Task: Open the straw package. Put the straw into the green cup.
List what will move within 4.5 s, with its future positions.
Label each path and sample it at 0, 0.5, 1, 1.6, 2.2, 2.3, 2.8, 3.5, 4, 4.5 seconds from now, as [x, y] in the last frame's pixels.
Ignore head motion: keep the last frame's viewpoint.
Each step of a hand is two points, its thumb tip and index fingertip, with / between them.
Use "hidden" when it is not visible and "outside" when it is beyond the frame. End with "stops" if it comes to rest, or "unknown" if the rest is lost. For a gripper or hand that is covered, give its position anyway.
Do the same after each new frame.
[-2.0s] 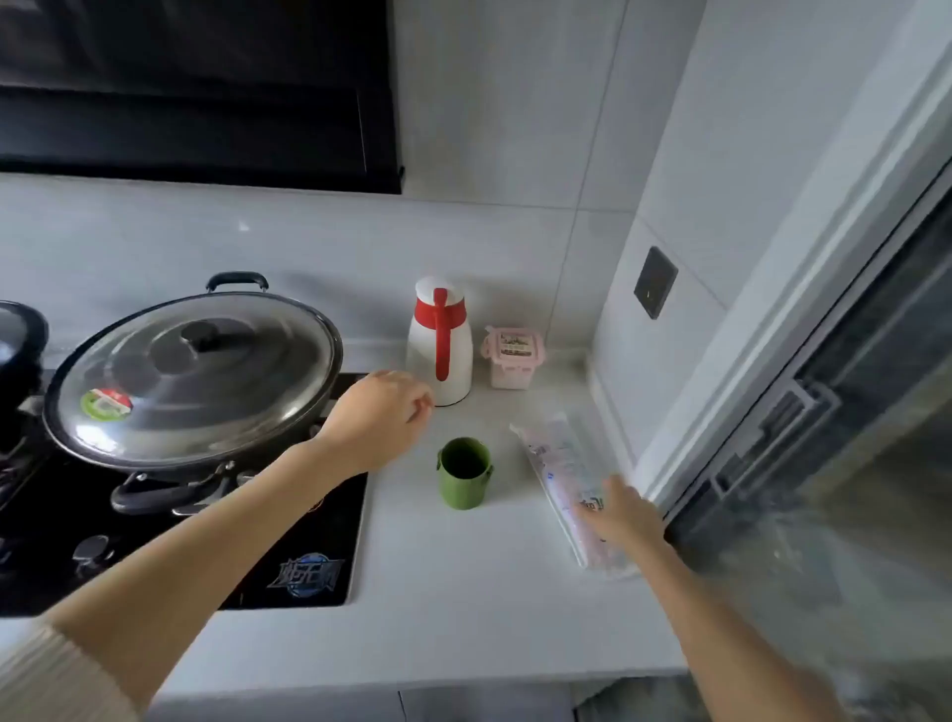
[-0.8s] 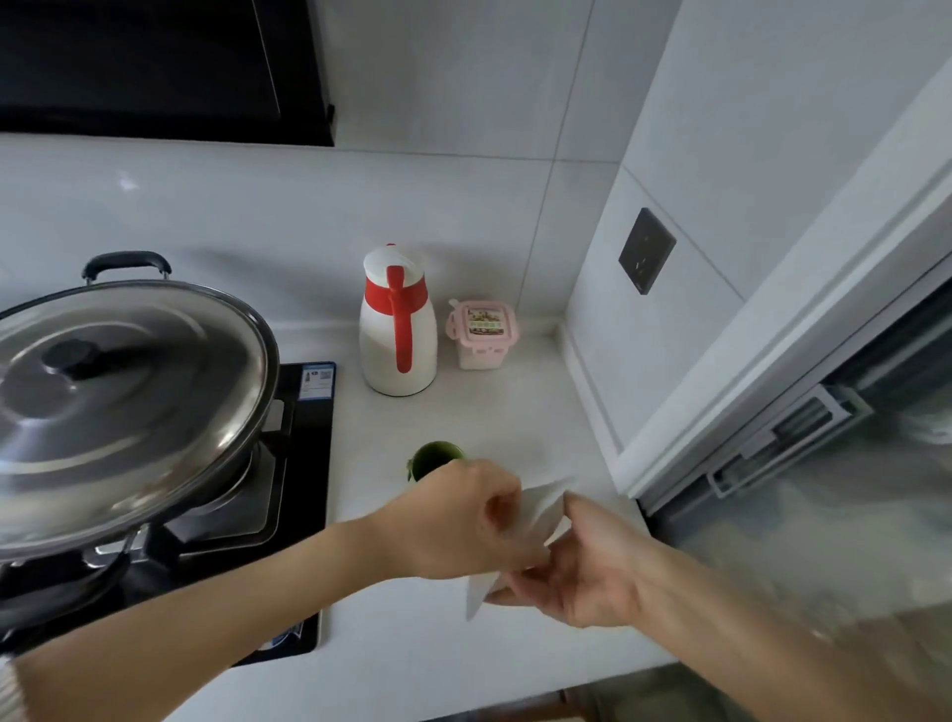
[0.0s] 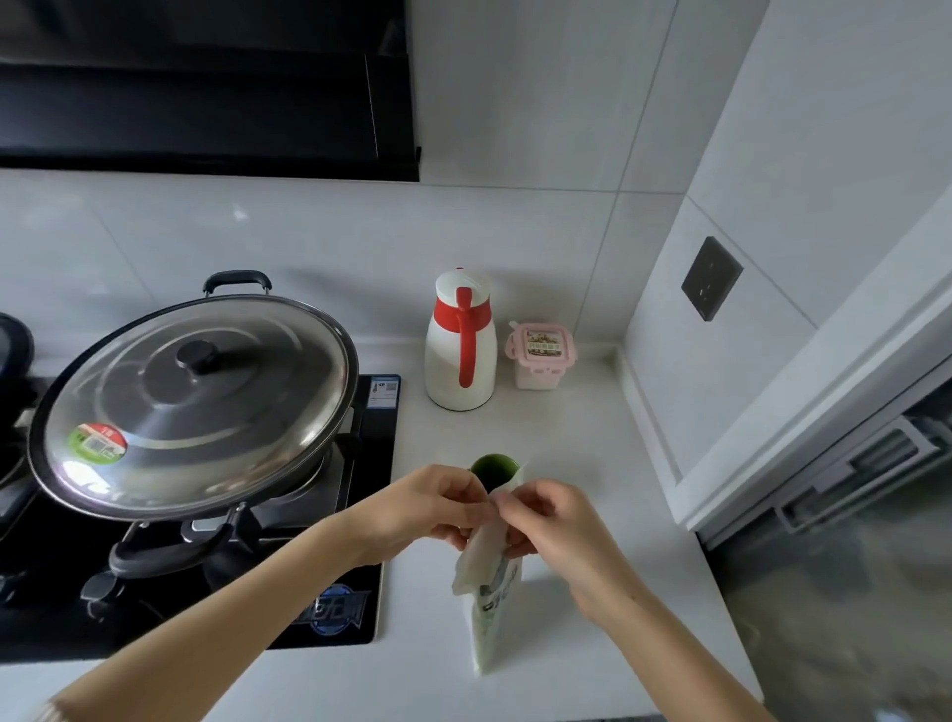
clear plastic straw package: [488, 581] [485, 585] [497, 593] [518, 598] [506, 602] [509, 598] [501, 550] [504, 462] [401, 261] [354, 319]
left hand: [493, 514]/[491, 518] [491, 510]/[485, 522] [497, 524]/[495, 537] [510, 541]/[518, 556] [468, 534]/[437, 536] [474, 524]/[459, 521] [551, 600]/[513, 426] [547, 478]/[539, 370] [475, 359]/[567, 321] [460, 375]/[511, 331]
right hand: [493, 492]/[495, 517] [484, 499]/[472, 513] [497, 521]/[481, 527] [517, 538]/[505, 548] [560, 525]/[577, 533] [553, 531]/[566, 538] [546, 482]/[557, 491] [607, 374]/[588, 392] [579, 375]/[531, 377] [545, 364]/[505, 358]

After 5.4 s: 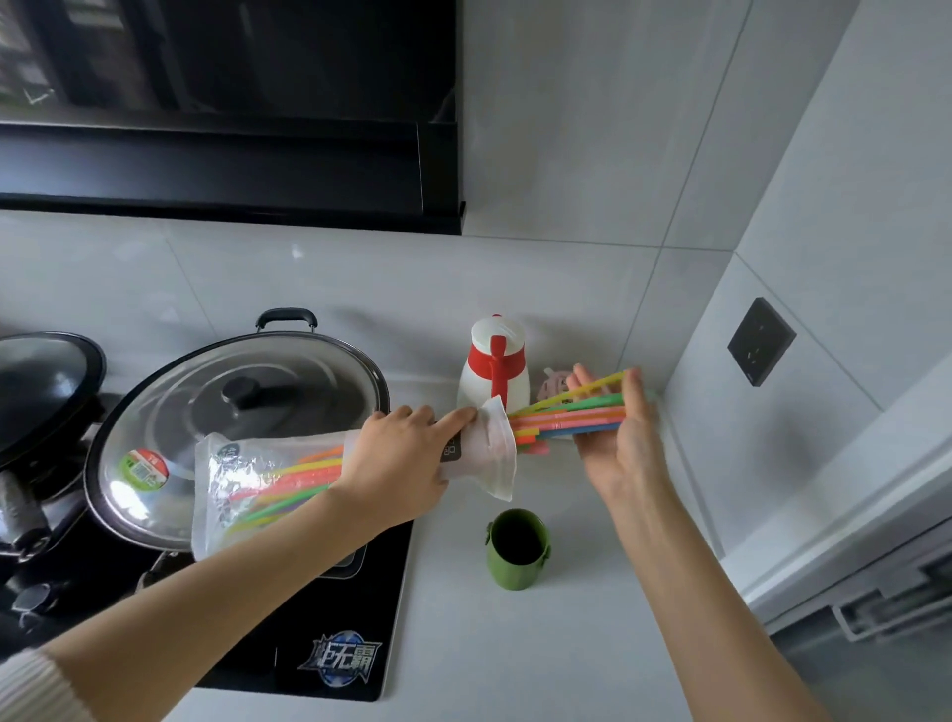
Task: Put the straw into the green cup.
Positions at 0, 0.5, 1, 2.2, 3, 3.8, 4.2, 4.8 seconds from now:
clear plastic straw package: [350, 469] [307, 502] [278, 511] [293, 499] [295, 466] [318, 435] [353, 437] [346, 460]
bunch of orange, pink, green and blue straws: [558, 420] [581, 435] [623, 433] [524, 480] [540, 513] stops
bunch of orange, green and yellow straws: hidden hidden hidden [484, 426] [514, 394] [532, 403] [551, 413] [585, 409]
left hand: [449, 460]/[473, 399] [408, 482]/[437, 428] [384, 484]/[408, 439] [396, 471]/[415, 424] [405, 439]/[434, 392] [392, 454]/[439, 393] [422, 464]/[471, 395] [420, 478]/[459, 415]
right hand: [624, 366]/[594, 370] [702, 375]/[677, 412] [760, 379]/[746, 413] [531, 426]/[540, 426] [633, 380]/[611, 386] [598, 375]/[596, 349] [545, 384]/[526, 374] [586, 373]/[549, 376]

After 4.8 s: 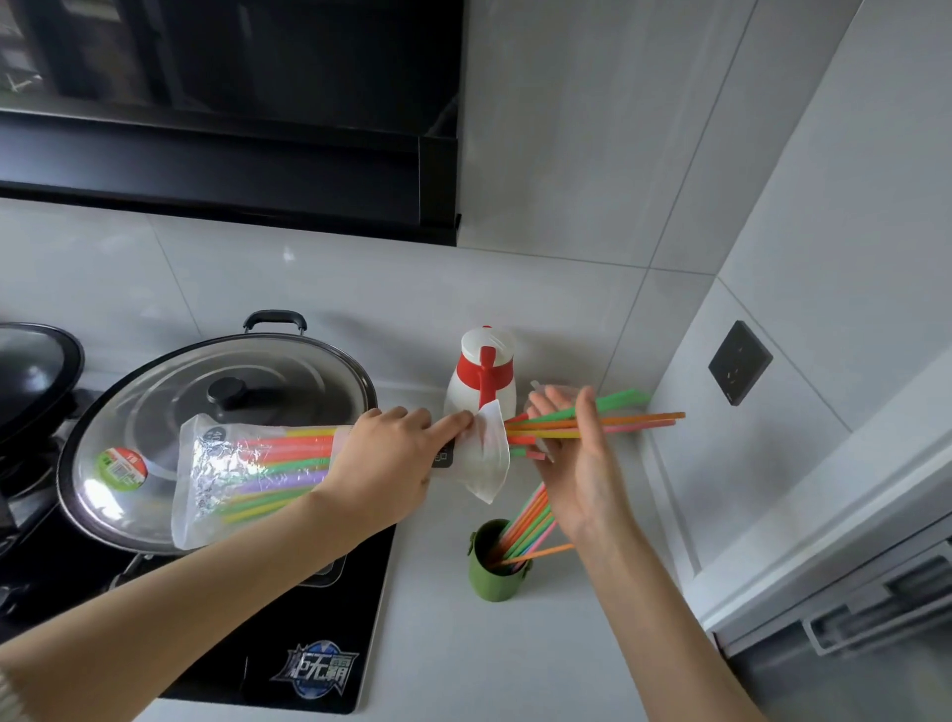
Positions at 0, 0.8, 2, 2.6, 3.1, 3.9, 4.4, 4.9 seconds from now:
clear plastic straw package: [335, 464] [269, 473] [283, 475] [316, 453] [341, 460] [355, 476] [316, 485] [243, 477]
bunch of orange, green and yellow straws: [573, 421] [664, 411] [527, 504] [524, 522] hidden hidden hidden hidden
bunch of mostly red straws: hidden [449, 434] [451, 441] [497, 445] [528, 441] [567, 435] [620, 455] [672, 422]
left hand: [408, 485]/[450, 423] [354, 464]/[399, 417] [379, 456]/[419, 411] [384, 480]/[435, 426] [409, 489]/[459, 424] [424, 493]/[472, 430] [417, 478]/[455, 428] [351, 450]/[393, 410]
right hand: [576, 385]/[538, 388] [691, 356]/[670, 402] [550, 420]/[542, 442] [514, 420]/[496, 426] [549, 413]/[519, 417] [562, 414]/[524, 409] [721, 405]/[696, 447] [826, 360]/[786, 415]

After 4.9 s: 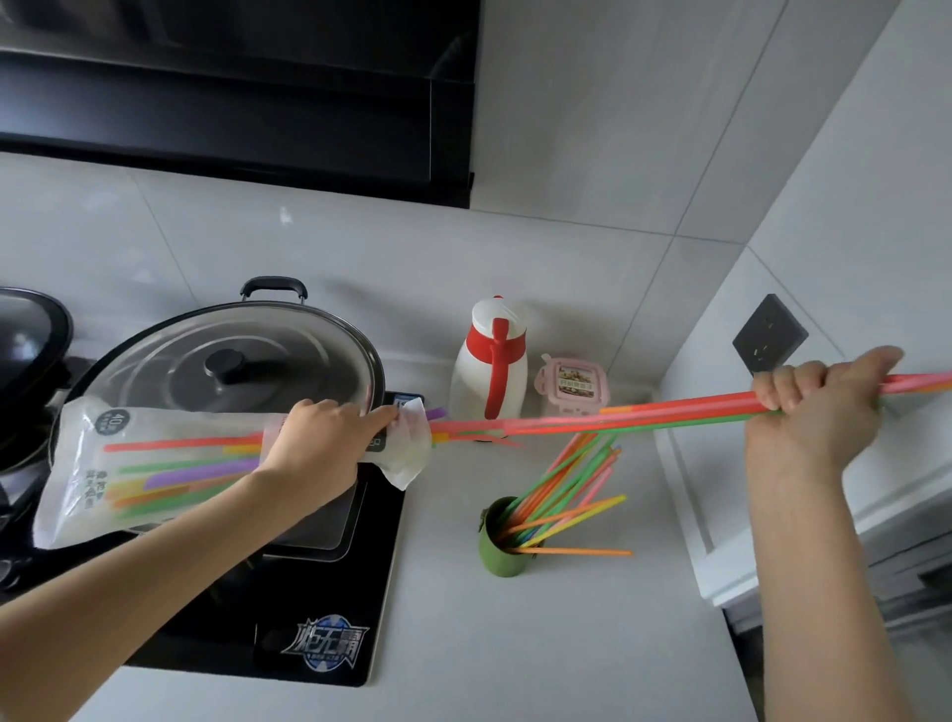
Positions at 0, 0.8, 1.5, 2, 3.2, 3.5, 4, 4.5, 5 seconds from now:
clear plastic straw package: [245, 459] [248, 462] [284, 446] [355, 444] [255, 454] [250, 452] [262, 443] [287, 445] [284, 450]
bunch of mostly red straws: [714, 408] [545, 452] [536, 472] hidden hidden hidden hidden hidden hidden
bunch of pink, yellow and purple straws: hidden [453, 420] [497, 410] [575, 416] [707, 438] [690, 429] [653, 425] [559, 458] [546, 475]
left hand: [359, 430]/[404, 388] [354, 431]/[393, 389] [360, 447]/[407, 393] [422, 454]/[472, 391] [333, 439]/[382, 394] [335, 439]/[379, 392] [350, 432]/[391, 383] [355, 430]/[403, 384] [366, 432]/[410, 385]
right hand: [889, 343]/[838, 402] [543, 407]/[535, 457] [627, 392]/[623, 378] [561, 379]/[531, 373] [786, 381]/[774, 414] [749, 355]/[736, 392] [657, 346]/[656, 399] [531, 418]/[536, 442] [550, 412]/[555, 418]

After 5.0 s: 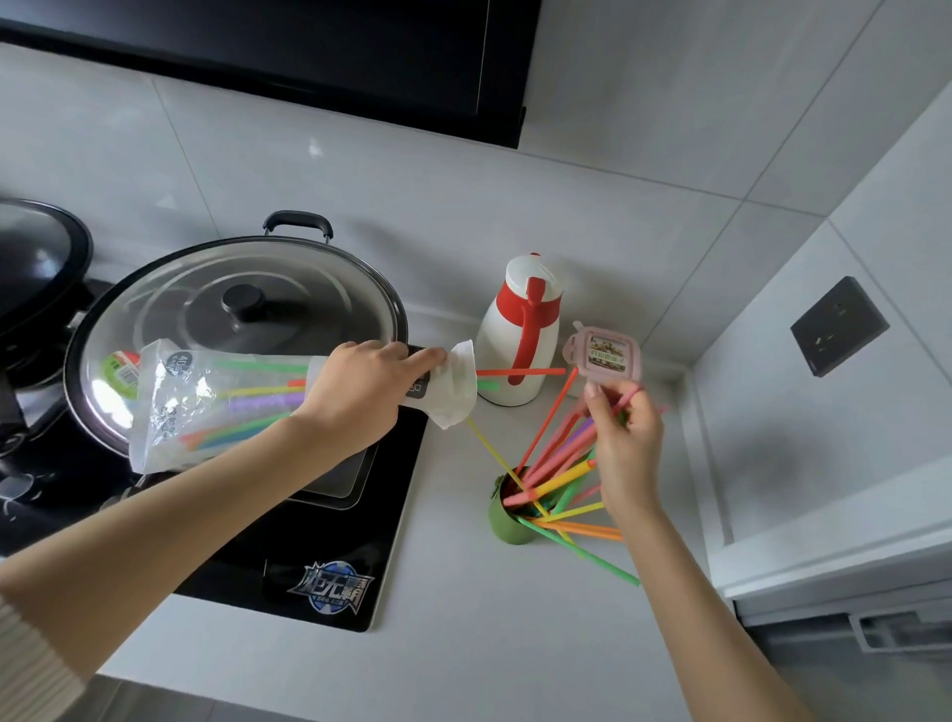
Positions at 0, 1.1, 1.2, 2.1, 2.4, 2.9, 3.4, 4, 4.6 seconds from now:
clear plastic straw package: [300, 397] [332, 399] [332, 400] [270, 384] [275, 380] [270, 384] [279, 381] [298, 389] [315, 396]
bunch of pink, yellow and purple straws: [573, 451] [575, 474] stops
thick pink straw: hidden [471, 480] [471, 480] [471, 480] [470, 436] [426, 465] [523, 463] [512, 454] [512, 454]
thin green straw: hidden hidden hidden hidden hidden hidden hidden [484, 372] [500, 387]
left hand: [387, 387]/[437, 341] [406, 390]/[462, 351] [406, 392]/[462, 353] [361, 364]/[404, 314] [364, 357]/[410, 309] [359, 364]/[403, 317] [376, 357]/[422, 311] [385, 369]/[437, 328] [403, 381]/[459, 341]
right hand: [586, 385]/[591, 392] [712, 470]/[689, 481] [717, 497]/[692, 505] [431, 508]/[428, 498] [439, 496]/[432, 450] [402, 469]/[403, 477] [536, 451]/[536, 453] [626, 547]/[631, 591] [532, 532]/[528, 540]

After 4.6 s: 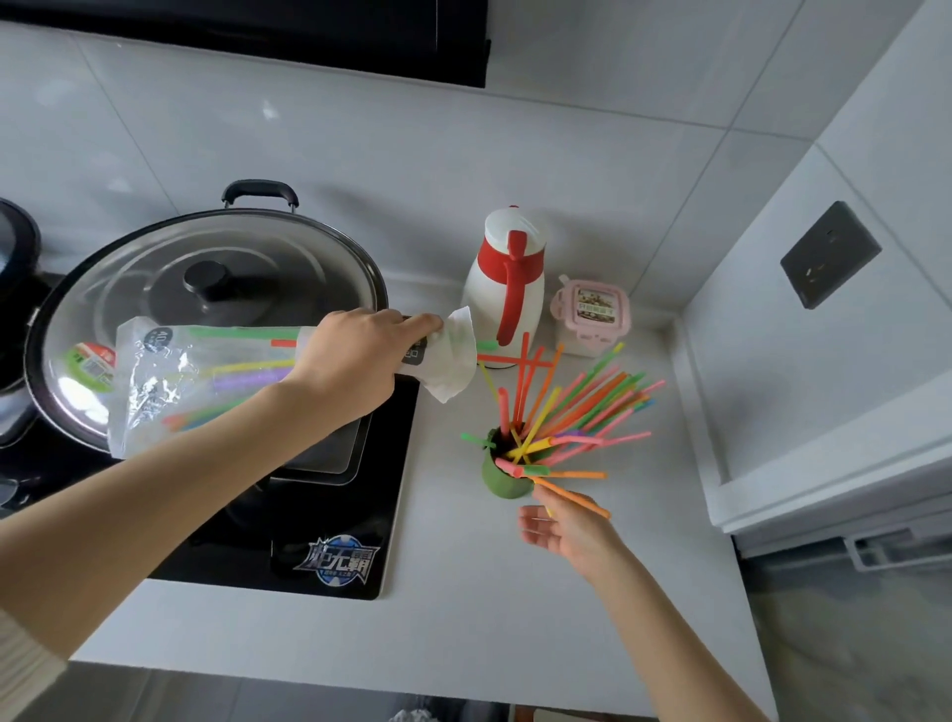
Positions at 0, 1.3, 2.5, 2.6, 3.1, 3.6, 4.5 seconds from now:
clear plastic straw package: [293, 372] [342, 278] [330, 252] [338, 210] [416, 111] [378, 255] [294, 334]
thin green straw: [486, 347] [544, 348] [567, 380] [567, 380] hidden hidden hidden
bunch of green, purple and yellow straws: hidden hidden [275, 244] [297, 201] [605, 334] [626, 301] [783, 357]
left hand: [385, 349]/[440, 302] [397, 315]/[481, 276] [390, 309]/[471, 288] [405, 272]/[499, 254] [511, 235]/[625, 233] [440, 274]/[537, 238] [368, 369]/[433, 303]
right hand: [531, 490]/[529, 498] [522, 350]/[512, 348] [611, 306]/[585, 292] [632, 282]/[601, 287] [615, 288]/[590, 264] [715, 285]/[622, 260] [923, 282]/[869, 352]

